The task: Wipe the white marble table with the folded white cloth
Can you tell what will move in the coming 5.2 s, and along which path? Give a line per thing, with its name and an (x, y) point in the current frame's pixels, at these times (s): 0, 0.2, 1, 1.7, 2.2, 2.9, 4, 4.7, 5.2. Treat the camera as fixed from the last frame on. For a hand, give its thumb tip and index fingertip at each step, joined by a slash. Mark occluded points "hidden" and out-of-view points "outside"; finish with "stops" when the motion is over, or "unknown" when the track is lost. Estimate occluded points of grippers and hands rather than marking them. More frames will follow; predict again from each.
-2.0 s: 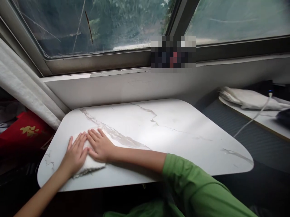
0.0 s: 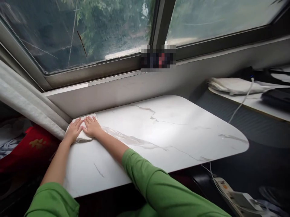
folded white cloth: (83, 129) (88, 144) (107, 135) (127, 151) (124, 133) (121, 123) (122, 116) (149, 154) (144, 112)
left hand: (82, 126)/(83, 121) (86, 139)/(88, 131) (105, 130)/(105, 123) (123, 145)/(121, 135) (122, 127)/(122, 120) (119, 122)/(118, 116) (120, 112)/(121, 108) (146, 143)/(144, 130) (142, 109)/(142, 104)
right hand: (82, 127)/(84, 118) (88, 140)/(89, 129) (107, 132)/(106, 122) (126, 146)/(121, 134) (124, 127)/(120, 119) (122, 121)/(118, 114) (123, 111)/(119, 106) (148, 142)/(140, 131) (145, 109)/(141, 103)

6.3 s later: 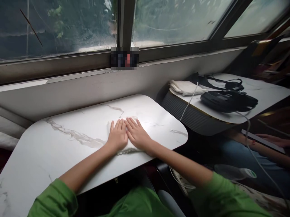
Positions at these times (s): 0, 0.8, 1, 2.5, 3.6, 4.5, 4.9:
folded white cloth: (126, 136) (120, 117) (126, 138) (134, 149) (154, 135) (150, 104) (170, 128)
left hand: (125, 129)/(125, 120) (119, 112)/(119, 107) (125, 133)/(124, 123) (136, 146)/(134, 132) (157, 132)/(152, 121) (152, 102)/(149, 96) (174, 128)/(168, 117)
right hand: (127, 129)/(124, 120) (121, 113)/(119, 106) (127, 133)/(124, 122) (136, 143)/(129, 131) (156, 131)/(149, 118) (151, 102)/(147, 97) (173, 127)/(167, 115)

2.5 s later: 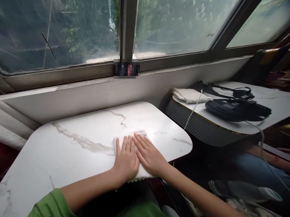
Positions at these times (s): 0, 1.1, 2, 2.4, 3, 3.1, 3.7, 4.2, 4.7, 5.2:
folded white cloth: (135, 156) (156, 142) (153, 112) (172, 137) (137, 130) (130, 122) (119, 130) (116, 160) (94, 123) (97, 166)
left hand: (136, 153)/(135, 139) (159, 140)/(153, 128) (154, 109)/(151, 103) (177, 137)/(171, 125) (139, 126)/(137, 118) (129, 119)/(128, 112) (120, 127)/(120, 119) (117, 154)/(118, 141) (93, 119)/(95, 114) (98, 160)/(99, 145)
right hand: (136, 150)/(130, 137) (157, 138)/(150, 125) (154, 109)/(149, 104) (175, 136)/(169, 123) (139, 125)/(134, 117) (130, 118)/(126, 112) (121, 126)/(119, 118) (118, 154)/(114, 140) (95, 119)/(94, 113) (99, 158)/(96, 144)

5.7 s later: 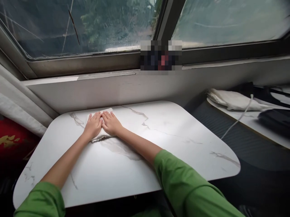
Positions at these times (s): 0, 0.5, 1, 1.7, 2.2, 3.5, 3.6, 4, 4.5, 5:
folded white cloth: (102, 126) (100, 141) (73, 161) (63, 134) (50, 176) (98, 163) (99, 143) (105, 117) (124, 166) (126, 119)
left hand: (101, 120)/(103, 115) (99, 133)/(100, 125) (72, 150)/(76, 140) (62, 131)/(66, 124) (47, 166)/(54, 150) (95, 154)/(96, 142) (96, 137)/(97, 128) (104, 114)/(105, 109) (124, 159)/(121, 144) (125, 116)/(126, 111)
right hand: (102, 123)/(102, 115) (100, 135)/(99, 124) (72, 155)/(74, 140) (63, 132)/(66, 122) (45, 169)/(48, 150) (97, 153)/(90, 138) (97, 135)/(91, 126) (105, 111)/(102, 108) (123, 155)/(116, 140) (125, 114)/(121, 109)

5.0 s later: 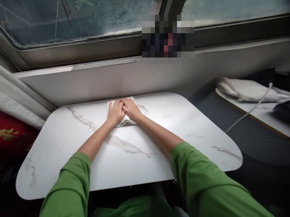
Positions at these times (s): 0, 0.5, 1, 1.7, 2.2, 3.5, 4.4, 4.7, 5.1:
folded white cloth: (124, 113) (131, 122) (149, 143) (145, 111) (172, 154) (216, 148) (175, 100) (176, 107) (183, 143)
left hand: (122, 109)/(124, 104) (131, 117)/(132, 110) (151, 140)/(151, 126) (146, 110)/(147, 103) (176, 153)/(173, 135) (225, 146)/(217, 129) (175, 96)/(176, 92) (177, 104)/(177, 98) (186, 141)/(185, 127)
right hand: (123, 107)/(119, 102) (132, 114)/(128, 108) (150, 134)/(144, 122) (147, 106)/(143, 100) (174, 144)/(166, 129) (219, 139)/(207, 126) (176, 95)/(170, 91) (178, 101)/(171, 97) (186, 135)/(178, 122)

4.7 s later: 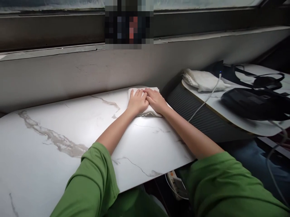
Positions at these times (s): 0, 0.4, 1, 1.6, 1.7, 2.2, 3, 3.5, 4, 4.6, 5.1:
folded white cloth: (146, 103) (150, 142) (122, 115) (111, 108) (110, 116) (95, 167) (87, 109) (79, 160) (40, 150) (41, 126) outside
left hand: (146, 100)/(147, 93) (152, 139)/(152, 125) (121, 110)/(122, 102) (110, 105)/(111, 98) (109, 112)/(109, 104) (93, 158)/(94, 140) (84, 103)/(86, 98) (74, 151)/(77, 135) (35, 140)/(41, 128) (33, 120)/(39, 113) outside
right hand: (147, 97)/(142, 92) (151, 134)/(145, 120) (121, 107)/(116, 101) (112, 102)/(107, 98) (110, 109)/(106, 103) (92, 151)/(86, 138) (85, 100)/(83, 98) (78, 147)/(73, 135) (33, 145)/(35, 129) (36, 123)/(39, 112) outside

